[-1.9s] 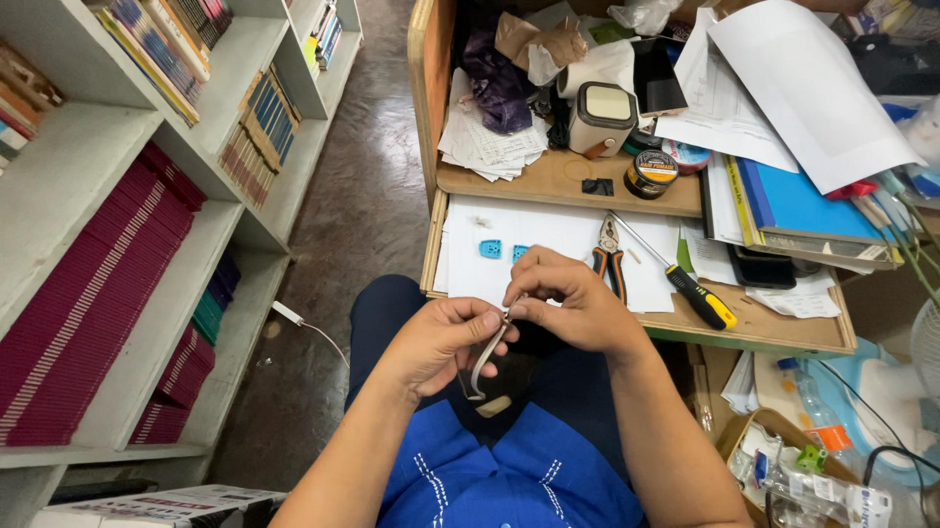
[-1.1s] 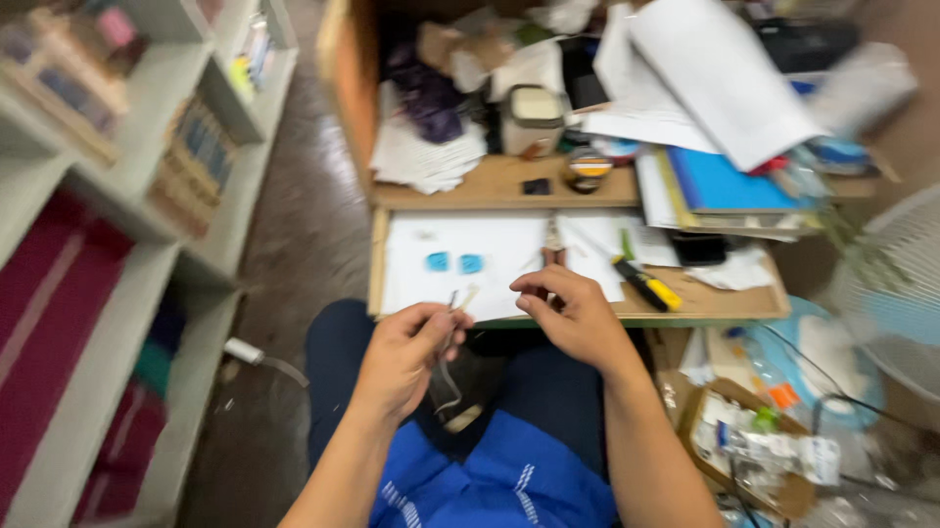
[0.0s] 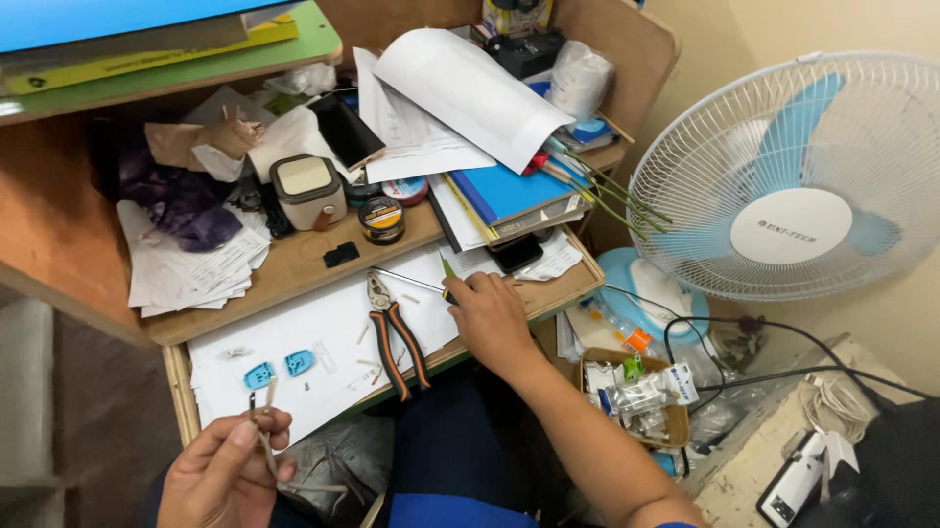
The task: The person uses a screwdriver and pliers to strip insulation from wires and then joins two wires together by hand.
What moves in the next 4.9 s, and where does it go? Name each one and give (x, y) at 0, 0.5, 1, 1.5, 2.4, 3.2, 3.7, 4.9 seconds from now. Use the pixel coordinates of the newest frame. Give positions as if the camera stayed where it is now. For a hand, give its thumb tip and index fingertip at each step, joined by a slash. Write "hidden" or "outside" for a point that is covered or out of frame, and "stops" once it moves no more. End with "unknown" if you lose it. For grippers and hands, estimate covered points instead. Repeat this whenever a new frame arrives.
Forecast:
short beige wire with metal prongs: (273, 466) (238, 483) (161, 520) outside outside outside outside outside
black and yellow screwdriver: (446, 293) (498, 310) (359, 435) (292, 514) outside (343, 498) (336, 512) (338, 502)
left hand: (243, 429)/(263, 421) (200, 447)/(217, 433) (72, 481)/(86, 463) outside outside outside outside outside
right hand: (454, 312)/(448, 285) (510, 327)/(495, 305) (405, 436)/(386, 404) (354, 480)/(340, 446) (375, 487)/(360, 469) (401, 478)/(372, 450) (390, 487)/(355, 461) (377, 491)/(355, 454)

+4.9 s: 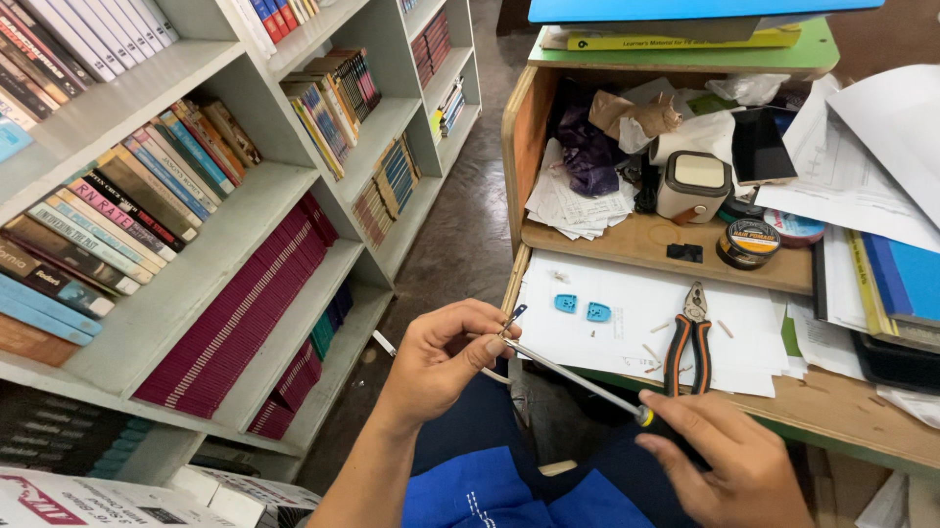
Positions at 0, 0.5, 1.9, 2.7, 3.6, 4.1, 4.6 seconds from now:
short beige wire with metal prongs: (488, 373) (492, 375) (499, 379) (504, 380) (505, 397) stops
black and yellow screwdriver: (643, 415) (652, 418) (644, 415) (642, 430) (638, 425) (629, 421) (627, 427)
left hand: (502, 344)/(504, 343) (505, 349)/(513, 349) (513, 351)/(518, 355) (521, 350)/(522, 354) (515, 345)/(526, 340) (515, 341)/(521, 348) (517, 344)/(522, 352)
right hand: (643, 442)/(648, 400) (655, 445)/(652, 399) (647, 434)/(642, 403) (649, 447)/(627, 415) (629, 446)/(620, 400) (633, 447)/(622, 404) (629, 448)/(614, 408)

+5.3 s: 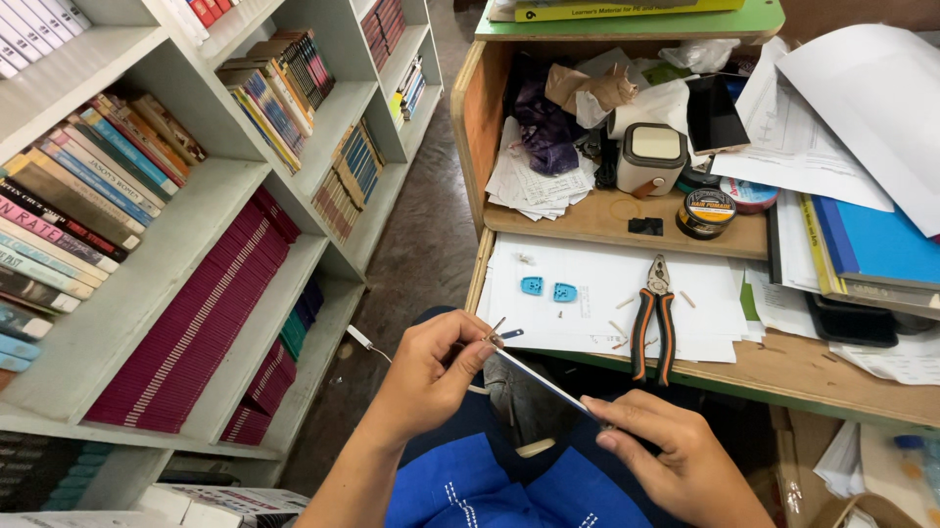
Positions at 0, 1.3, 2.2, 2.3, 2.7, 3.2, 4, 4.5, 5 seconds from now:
short beige wire with metal prongs: (476, 389) (581, 414) (621, 426) (624, 425) (651, 416) (669, 408) (659, 410) (619, 414) (583, 441)
black and yellow screwdriver: (596, 418) (649, 387) (696, 373) (712, 367) (748, 365) (761, 363) (752, 360) (711, 342) (653, 356)
orange and black pliers: (655, 304) (655, 304) (655, 304) (655, 304) (665, 303) (664, 295) (632, 278) (585, 289) (537, 357)
left hand: (491, 345)/(480, 359) (608, 367)/(614, 369) (636, 347)/(645, 343) (638, 331)/(647, 326) (680, 323)/(649, 311) (696, 339)/(651, 312) (663, 320)/(640, 310) (604, 319)/(572, 326) (550, 375)/(520, 373)
right hand: (602, 440)/(581, 402) (604, 379)/(604, 375) (654, 364)/(654, 363) (672, 354)/(671, 353) (709, 347)/(708, 349) (725, 342)/(722, 341) (710, 349)/(714, 350) (678, 338)/(679, 339) (621, 356)/(619, 365)

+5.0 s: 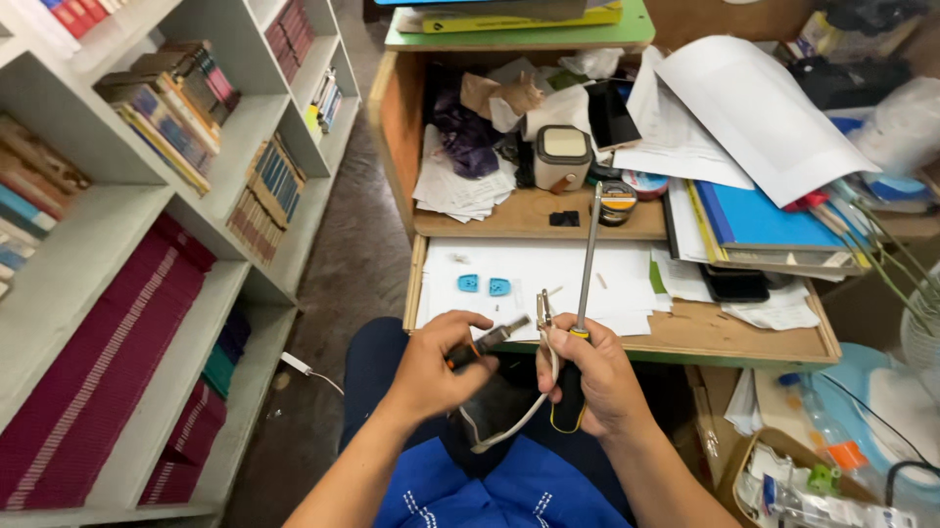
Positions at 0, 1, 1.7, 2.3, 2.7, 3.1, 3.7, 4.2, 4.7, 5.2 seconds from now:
short beige wire with metal prongs: (526, 418) (542, 437) (546, 440) (547, 441) (546, 441) (543, 445) (543, 446) (545, 445) (529, 437) (494, 403)
black and yellow screwdriver: (579, 330) (542, 332) (539, 335) (540, 336) (539, 341) (536, 345) (534, 349) (534, 350) (517, 357) (507, 351)
orange and black pliers: (476, 348) (468, 367) (468, 367) (469, 368) (468, 372) (467, 376) (464, 379) (463, 380) (443, 385) (411, 375)
left hand: (490, 362)/(462, 365) (467, 382)/(476, 363) (462, 384)/(460, 374) (461, 386)/(462, 372) (466, 387)/(485, 343) (466, 388)/(485, 360) (467, 395)/(477, 368) (466, 393)/(476, 364) (475, 396)/(452, 380) (431, 390)/(413, 367)
right hand: (551, 334)/(550, 342) (522, 346)/(536, 364) (521, 349)/(532, 363) (521, 352)/(532, 364) (517, 356)/(531, 366) (514, 363)/(527, 369) (513, 367)/(515, 367) (516, 370)/(519, 372) (497, 373)/(494, 383) (490, 366)/(475, 334)

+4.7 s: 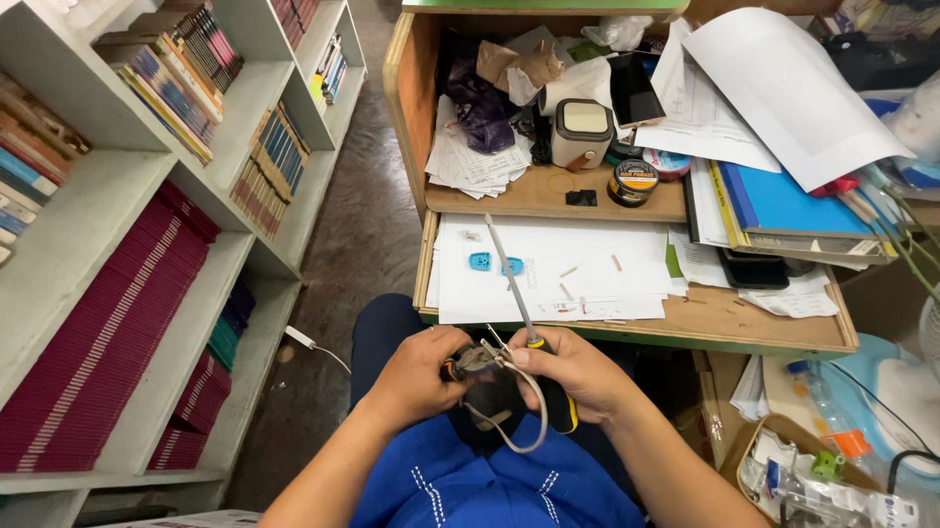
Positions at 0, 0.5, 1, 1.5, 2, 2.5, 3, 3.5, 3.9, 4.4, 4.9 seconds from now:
short beige wire with metal prongs: (543, 419) (507, 384) (455, 349) (463, 341) (459, 333) stops
black and yellow screwdriver: (533, 339) (525, 332) (543, 307) (534, 306) (533, 300) (526, 296) (526, 293) (507, 264) (509, 269) stops
orange and black pliers: (457, 365) (424, 353) (382, 307) (396, 300) (399, 305) stops
left hand: (489, 377)/(466, 360) (443, 369)/(425, 345) (382, 313)/(376, 311) (400, 308)/(391, 306) stops
right hand: (513, 355)/(509, 364) (507, 348)/(492, 314) (571, 328)/(542, 299) (554, 321)/(536, 299) (557, 315)/(536, 291) (548, 312)/(529, 289) (547, 308)/(526, 285) (544, 272)/(511, 266) (559, 279)/(512, 265) (558, 275)/(512, 264) (551, 279)/(517, 264)

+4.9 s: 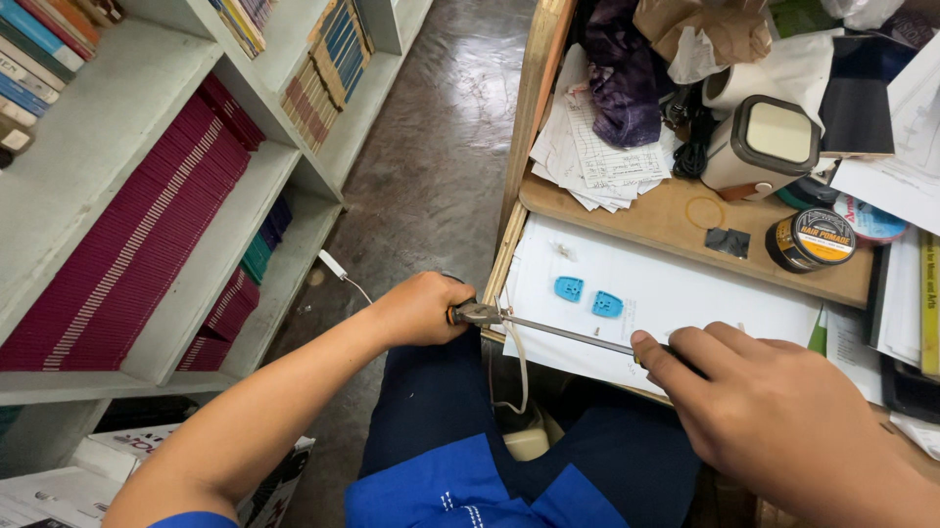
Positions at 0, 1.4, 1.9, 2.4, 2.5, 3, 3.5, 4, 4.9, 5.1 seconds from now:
short beige wire with metal prongs: (521, 362) (525, 361) (527, 362) (528, 366) (528, 367) (529, 364) (526, 367) (527, 365) (611, 429) (634, 438)
black and yellow screwdriver: (634, 352) (639, 360) (637, 360) (623, 349) (621, 351) (625, 350) (640, 359) (641, 359) (729, 352) (729, 349)
orange and black pliers: (460, 312) (462, 313) (463, 313) (462, 312) (461, 313) (464, 312) (463, 309) (463, 310) (530, 393) (560, 403)
left hand: (463, 318)/(452, 313) (460, 320)/(450, 319) (462, 320)/(453, 317) (461, 319)/(454, 316) (463, 318)/(455, 314) (463, 321)/(454, 314) (460, 318)/(452, 313) (460, 320)/(455, 316) (554, 409)/(537, 402) (574, 423)/(563, 413)
right hand: (684, 379)/(642, 344) (656, 387)/(645, 346) (649, 387)/(654, 362) (663, 386)/(629, 347) (661, 392)/(626, 346) (653, 380)/(624, 346) (647, 379)/(667, 375) (647, 378)/(660, 366) (728, 366)/(732, 346) (725, 362)/(738, 342)

